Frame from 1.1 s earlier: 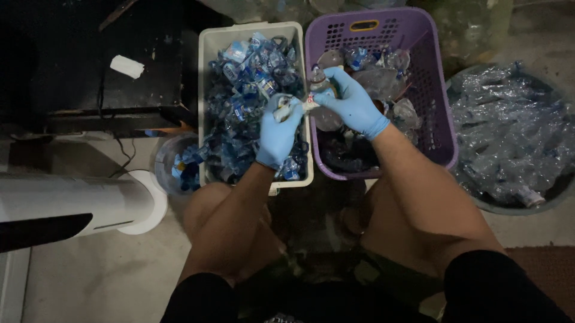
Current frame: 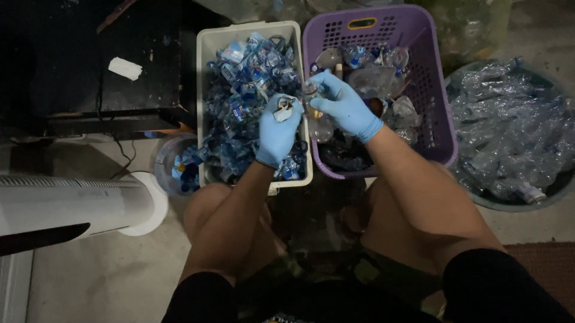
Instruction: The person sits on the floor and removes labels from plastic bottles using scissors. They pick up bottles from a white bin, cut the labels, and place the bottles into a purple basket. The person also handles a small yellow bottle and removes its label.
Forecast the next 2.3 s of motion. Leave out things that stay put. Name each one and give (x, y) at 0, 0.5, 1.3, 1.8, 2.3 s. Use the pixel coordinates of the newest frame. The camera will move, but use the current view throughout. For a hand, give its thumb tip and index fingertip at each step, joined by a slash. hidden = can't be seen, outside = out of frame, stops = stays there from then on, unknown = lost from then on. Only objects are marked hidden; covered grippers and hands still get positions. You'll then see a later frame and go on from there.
bunch of crumpled label scraps: (284, 109) (289, 110) (281, 109) (271, 102) (293, 106)
yellow bottle label: (317, 112) (320, 109) (317, 100) (298, 109) (292, 107)
left hand: (299, 102)/(295, 100) (312, 105)/(306, 97) (295, 102)/(290, 94) (290, 93)/(285, 84) (304, 104)/(305, 104)
right hand: (311, 101)/(306, 83) (310, 97)/(307, 85) (305, 98)/(307, 84) (305, 112)/(302, 84) (307, 101)/(308, 84)

